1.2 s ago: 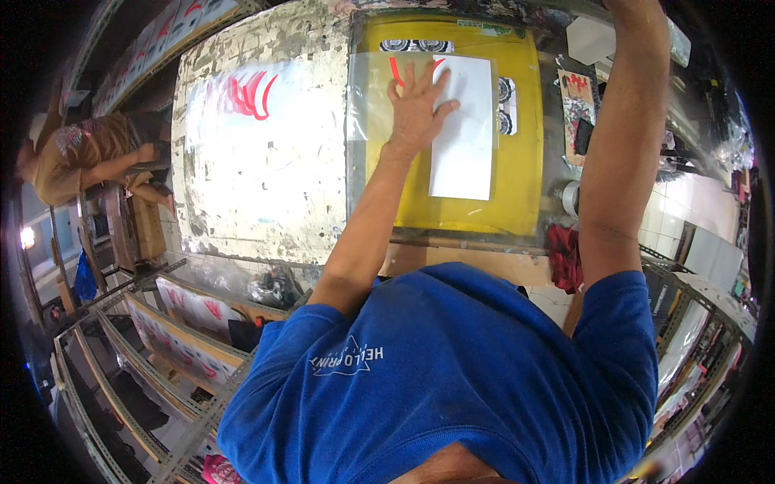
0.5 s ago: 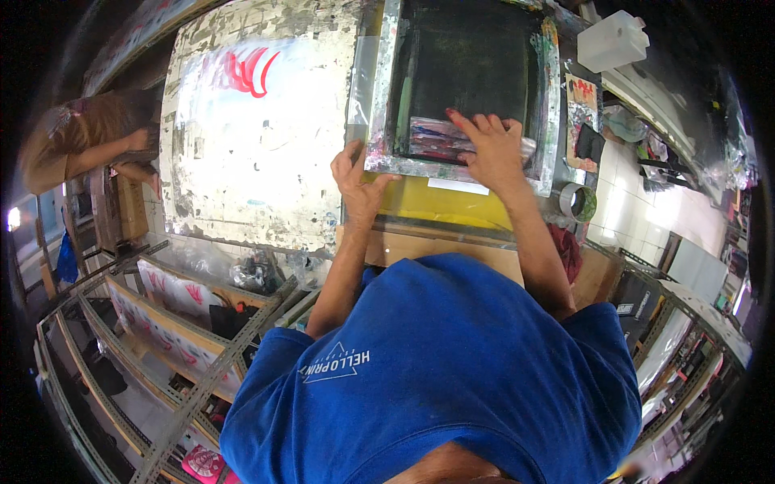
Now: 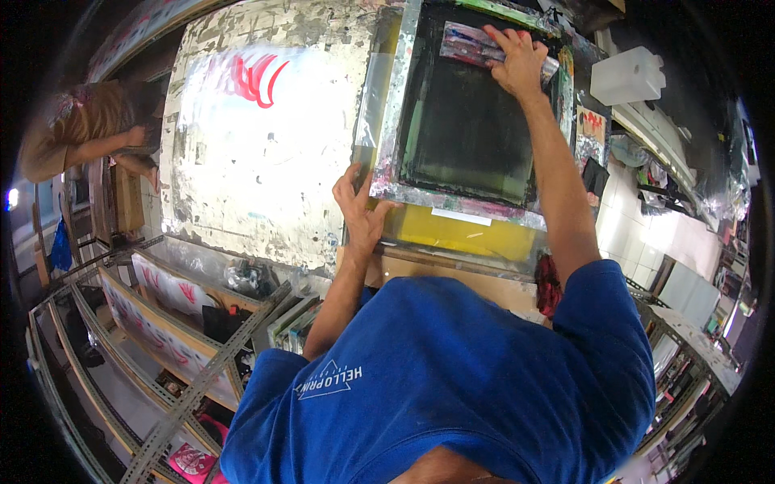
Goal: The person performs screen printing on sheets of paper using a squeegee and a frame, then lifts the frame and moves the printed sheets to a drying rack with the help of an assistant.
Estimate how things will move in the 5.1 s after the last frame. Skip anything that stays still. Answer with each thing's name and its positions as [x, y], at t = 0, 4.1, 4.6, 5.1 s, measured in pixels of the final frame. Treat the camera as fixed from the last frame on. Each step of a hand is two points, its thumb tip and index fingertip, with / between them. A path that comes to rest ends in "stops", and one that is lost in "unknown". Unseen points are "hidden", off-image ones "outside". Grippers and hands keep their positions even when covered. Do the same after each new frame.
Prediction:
ink-stained screen printing frame: [476, 111] [588, 21] [608, 31] [620, 41]
clear plastic sheet with red print: hidden [375, 112] [432, 106] [437, 107]
left hand: [397, 201]/[375, 172] [416, 140]/[409, 115] [465, 146]/[470, 117] [473, 148]/[475, 119]

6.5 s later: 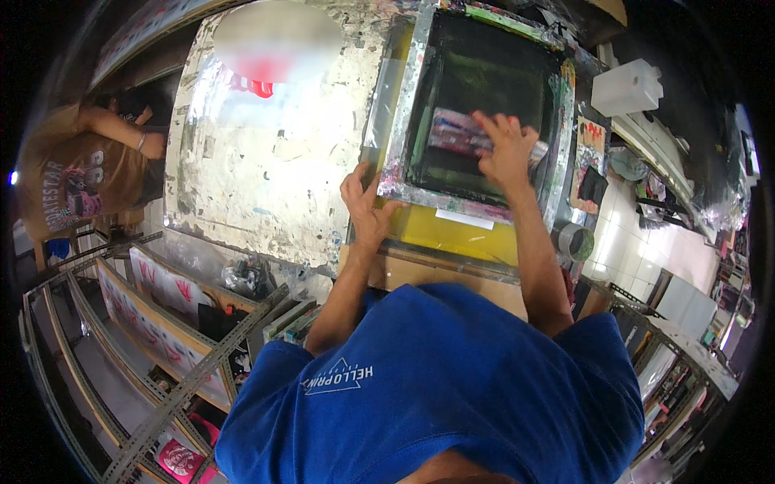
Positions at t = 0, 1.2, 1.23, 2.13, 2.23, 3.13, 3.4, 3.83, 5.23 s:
ink-stained screen printing frame: [484, 111] [501, 99] [500, 95] outside outside outside [567, 1] [567, 2] [502, 97]
ink-stained squeegee: [484, 137] [516, 130] [521, 130] outside outside outside hidden hidden [513, 130]
clear plastic sheet with red print: hidden hidden hidden [282, 78] [268, 86] [377, 119] [429, 124] [442, 113] hidden
left hand: [406, 202]/[382, 173] [428, 162]/[387, 127] [429, 151]/[384, 116] [361, 108]/[346, 98] [344, 118]/[335, 107] [413, 149]/[406, 131] [453, 168]/[457, 142] [467, 160]/[474, 130] [435, 162]/[393, 124]
right hand: [486, 152]/[478, 113] [542, 145]/[534, 95] [543, 154]/[539, 100] outside outside unknown

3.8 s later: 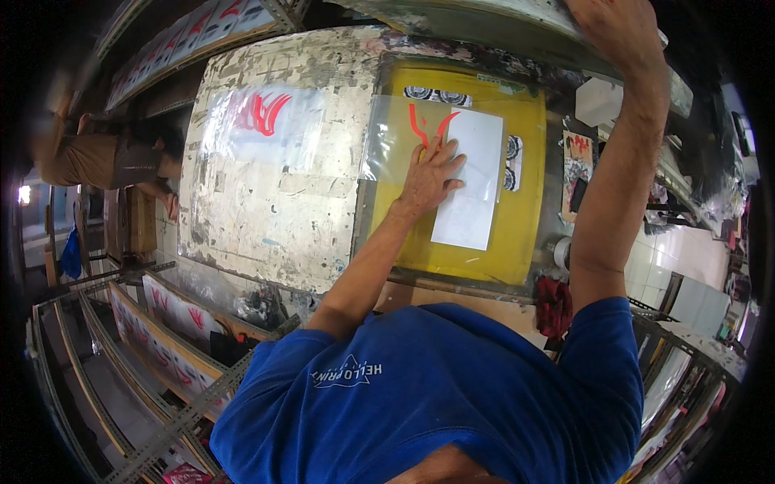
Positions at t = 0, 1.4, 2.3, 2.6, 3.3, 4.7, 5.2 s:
ink-stained screen printing frame: [515, 22] [473, 123] [465, 142] [469, 139] [493, 89] hidden hidden
ink-stained squeegee: hidden [483, 152] [483, 75] [488, 52] [500, 76] hidden hidden
clear plastic sheet with red print: [434, 143] hidden [379, 140] [379, 140] [379, 140] [440, 146] [422, 120]
left hand: [459, 186]/[463, 157] [420, 190]/[382, 157] [410, 234]/[382, 206] [411, 233]/[383, 205] [378, 132]/[342, 108] [382, 163]/[376, 167] [359, 146]/[362, 150]
right hand: outside [504, 163]/[497, 127] [484, 82]/[474, 55] [487, 57]/[477, 35] [529, 107]/[520, 55] unknown

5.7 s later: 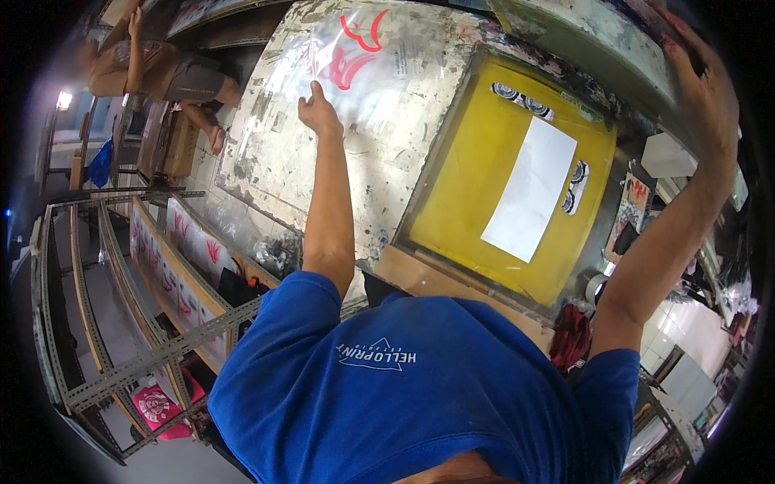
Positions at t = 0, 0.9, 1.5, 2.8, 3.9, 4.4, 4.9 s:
ink-stained screen printing frame: [593, 48] [624, 71] [638, 82] [596, 88] [542, 155] [552, 157] [579, 132]
ink-stained squeegee: hidden hidden hidden hidden [573, 106] [589, 90] [587, 135]
clear plastic sheet with red print: [357, 54] [391, 69] [391, 69] [391, 69] hidden hidden hidden
clear plastic sheet with red print: hidden [474, 163] [508, 147] [463, 123] stops
left hand: [313, 83]/[312, 91] [497, 200]/[503, 178] [523, 190]/[532, 166] [542, 173]/[518, 109] [457, 220]/[442, 188] [462, 219]/[446, 185] [481, 128]/[465, 105]
right hand: [675, 46]/[679, 28] [667, 48]/[666, 24] [659, 42]/[661, 22] [648, 85]/[656, 57] [571, 114]/[566, 80] [595, 93]/[597, 70] [589, 166]/[597, 118]

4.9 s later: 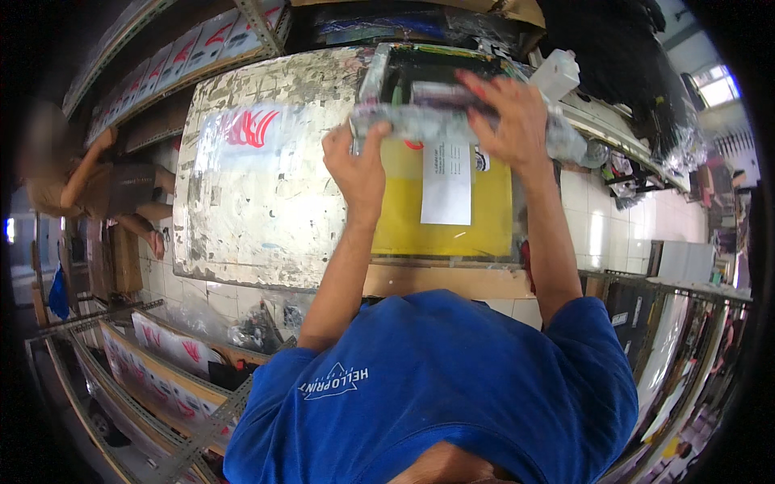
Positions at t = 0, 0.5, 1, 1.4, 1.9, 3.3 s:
ink-stained screen printing frame: [454, 97] [480, 42] [480, 32] [464, 27] [466, 26] [454, 23]
ink-stained squeegee: [460, 96] [468, 53] [474, 14] outside outside outside
clear plastic sheet with red print: [424, 155] [417, 144] [362, 123] [285, 133] [285, 133] hidden
left hand: [380, 130]/[361, 118] [371, 168]/[355, 166] [307, 148]/[312, 155] [269, 177]/[254, 180] [318, 173]/[314, 167] [278, 158]/[248, 152]
right hand: [472, 117]/[462, 79] [480, 3]/outside outside outside outside outside

